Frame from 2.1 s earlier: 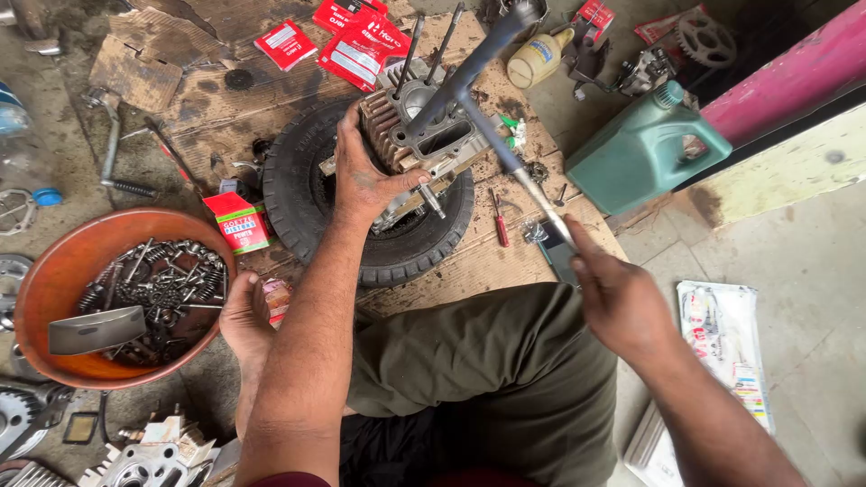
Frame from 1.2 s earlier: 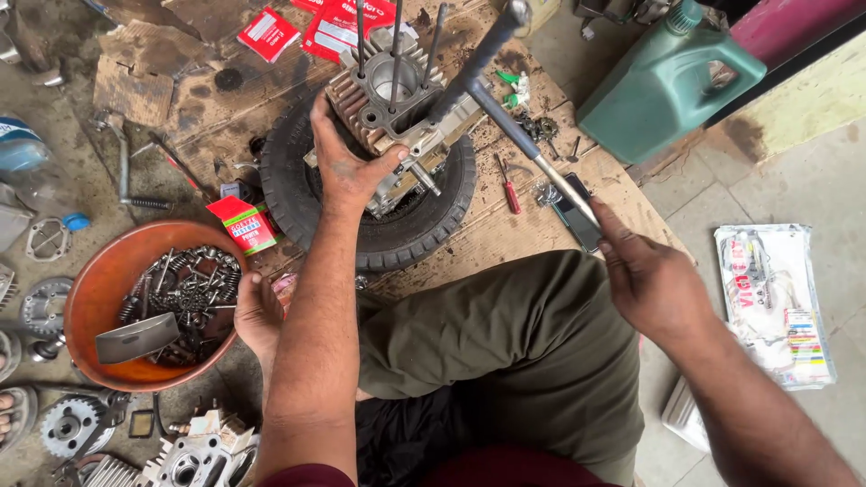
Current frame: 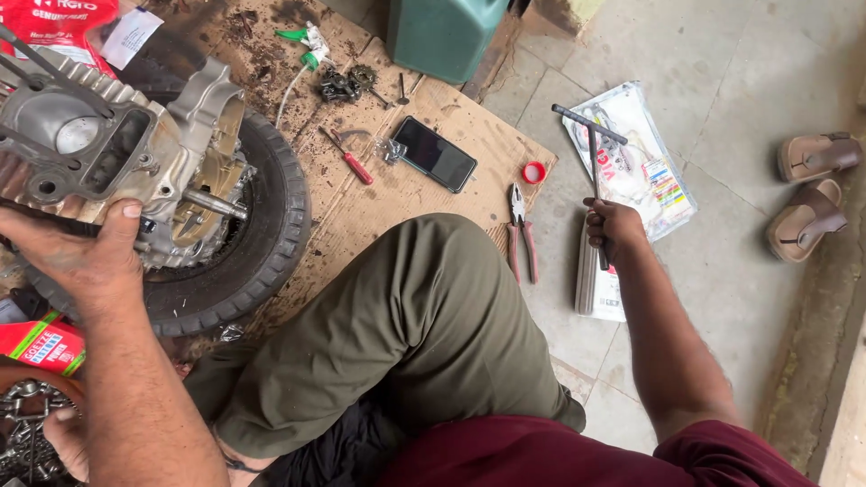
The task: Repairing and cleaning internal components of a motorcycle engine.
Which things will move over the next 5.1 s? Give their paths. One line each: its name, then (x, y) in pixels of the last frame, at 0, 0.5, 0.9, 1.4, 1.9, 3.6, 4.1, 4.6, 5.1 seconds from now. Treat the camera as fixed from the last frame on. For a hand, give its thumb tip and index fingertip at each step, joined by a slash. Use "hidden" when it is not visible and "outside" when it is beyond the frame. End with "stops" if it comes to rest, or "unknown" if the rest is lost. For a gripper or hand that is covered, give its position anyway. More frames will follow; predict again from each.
T-handle socket wrench: (595, 173) (562, 145) (562, 203) stops
pliers with faded red handles: (520, 227) (520, 227) (516, 223) (445, 155) (277, 177) (268, 169) (260, 165) (252, 163) (251, 162)
engine block with finned cylinder and studs: (115, 156) (156, 167) (147, 176) (144, 199) (144, 199) (144, 199) (144, 199) (118, 185) (141, 180)
left hand: (139, 210)/(22, 175) (167, 211)/(25, 203) (163, 221)/(13, 205) (256, 285)/(251, 274) (222, 241)/(244, 226) (225, 249)/(248, 231) (229, 245)/(241, 234) (161, 210)/outside (165, 200)/outside
right hand: (596, 200)/(584, 201) (571, 198)/(583, 176) (533, 246)/(548, 228) (553, 207)/(522, 176) (391, 208)/(371, 208) (267, 131)/(272, 120) (228, 98)/(228, 97) (221, 96)/(252, 81) (223, 110)/(238, 97)

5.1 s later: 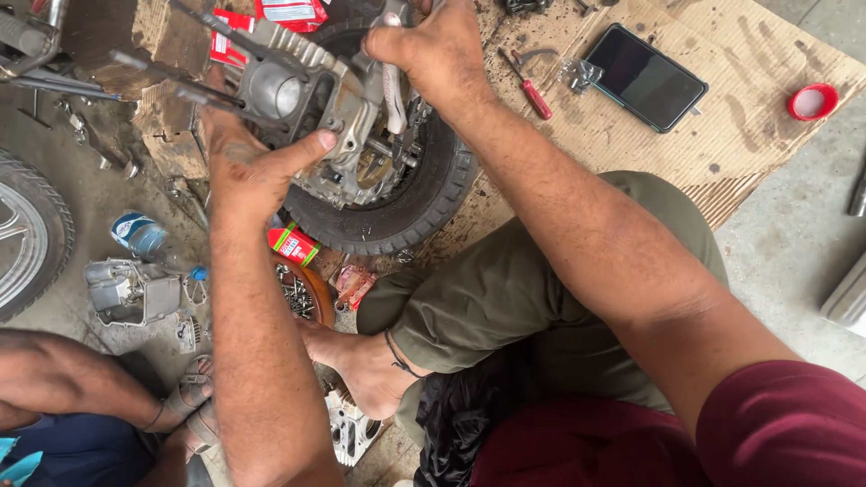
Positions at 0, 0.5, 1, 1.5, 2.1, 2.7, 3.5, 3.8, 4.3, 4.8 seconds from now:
pliers with faded red handles: (398, 108) (399, 76) (396, 101) (368, 155) (346, 218) (366, 187) (378, 189) (378, 187) (427, 283) hidden
engine block with finned cylinder and studs: (318, 111) (331, 96) (339, 97) (339, 92) (333, 89) (332, 89) (333, 88) (328, 86) (331, 115) (239, 182)
left hand: (329, 142)/(214, 70) (343, 130)/(259, 62) (351, 124)/(241, 58) (354, 123)/(250, 54) (351, 121)/(252, 71) (350, 120)/(247, 60) (354, 118)/(248, 52) (355, 117)/(243, 47) (248, 59)/(295, 14) (300, 322)/(257, 316)
right hand: (375, 44)/(392, 23) (360, 97)/outside (354, 133)/(416, 9) (346, 184)/(371, 79) (326, 235)/(324, 171) (342, 247)/(319, 220) (337, 253)/(323, 249) (337, 256)/(323, 249) (381, 236)/(388, 233) unknown

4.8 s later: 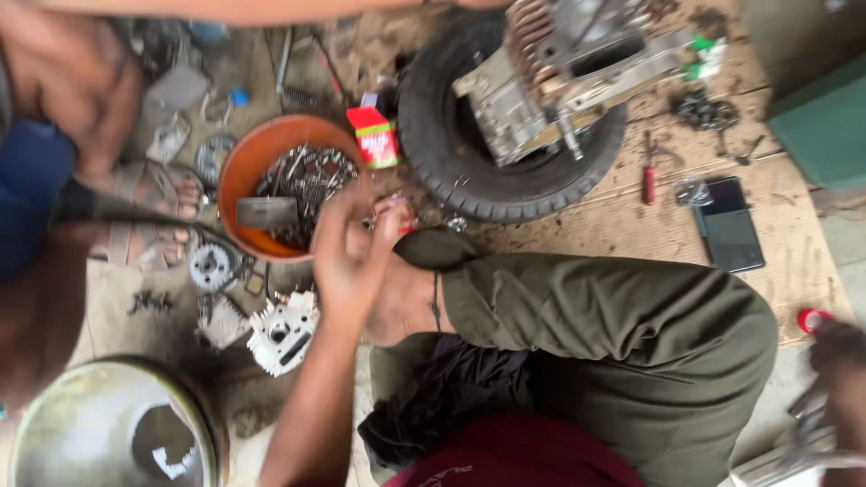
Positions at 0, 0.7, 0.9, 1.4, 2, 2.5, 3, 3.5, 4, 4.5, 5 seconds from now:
dark cloth rag: (440, 399) (407, 364) (487, 392) (500, 328) (605, 176) (571, 172) (571, 156) (569, 162) (567, 148) (555, 162) (553, 157)
engine block with finned cylinder and studs: (568, 70) (568, 70) (568, 70) (568, 70) (568, 70) (514, 52) (529, 54) (530, 54) (531, 50) stops
left hand: (411, 227)/(376, 192) (346, 345)/(365, 334) (488, 369)/(501, 346) (397, 249)/(379, 237) (541, 166)/(535, 154) (514, 50)/outside (515, 46)/(506, 6) (513, 48)/(504, 8) (508, 51)/(502, 10) (506, 44)/(499, 8) (502, 47)/(495, 8)

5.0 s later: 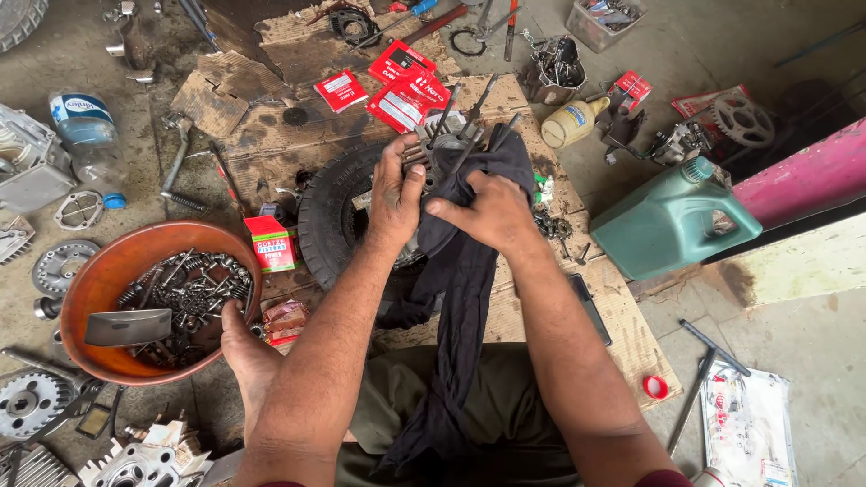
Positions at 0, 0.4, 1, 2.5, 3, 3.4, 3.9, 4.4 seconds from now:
engine block with finned cylinder and studs: (442, 169) (441, 169) (444, 167) (456, 169) stops
right hand: (427, 213)/(462, 188) (421, 218)/(482, 199) (417, 202)/(471, 193) (438, 226)/(462, 207) (447, 231)/(493, 224) (421, 219)/(477, 212) (427, 217)/(473, 216) (431, 226)/(468, 205)

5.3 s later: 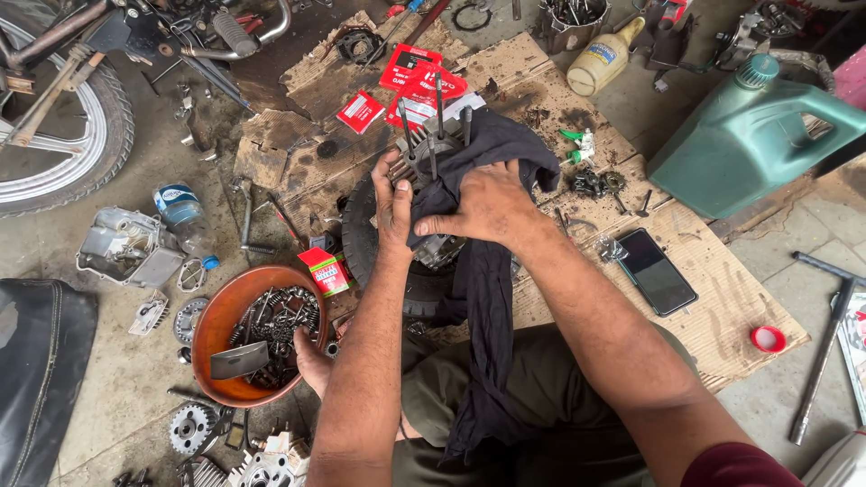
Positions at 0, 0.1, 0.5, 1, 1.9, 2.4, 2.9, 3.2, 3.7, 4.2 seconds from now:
right hand: (425, 238)/(476, 201) (427, 241)/(478, 205) (420, 238)/(478, 194) (436, 229)/(491, 197) (424, 246)/(468, 181) (428, 240)/(481, 182) (445, 245)/(494, 196) (426, 253)/(466, 184) (430, 246)/(489, 206) (437, 248)/(497, 210)

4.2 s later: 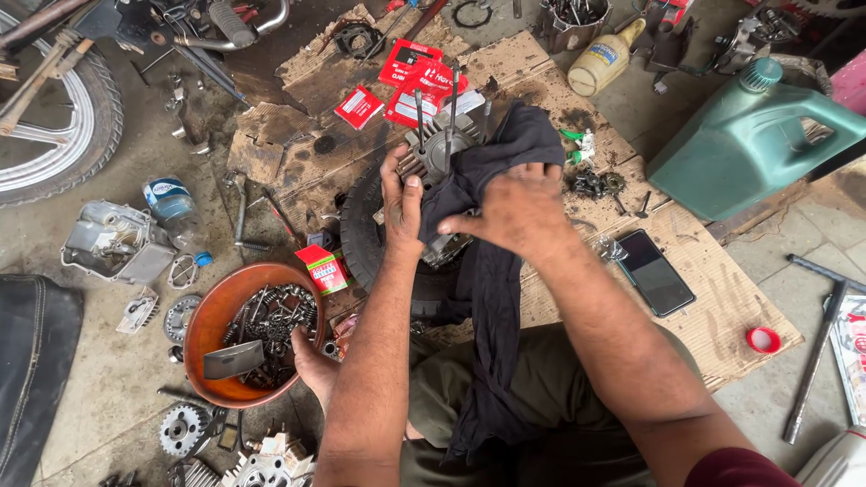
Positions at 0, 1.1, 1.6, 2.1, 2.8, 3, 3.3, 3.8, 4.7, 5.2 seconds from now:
dark cloth rag: (489, 257) (485, 256) (487, 254) (481, 262) (465, 262) (466, 256) (468, 261) (469, 256) stops
right hand: (442, 239)/(502, 202) (446, 247)/(491, 195) (433, 237)/(471, 176) (436, 246)/(484, 187) (431, 226)/(470, 179) (427, 216)/(442, 178) (425, 210)/(487, 192) (421, 220)/(466, 182) (432, 235)/(485, 196) (416, 217)/(459, 179)

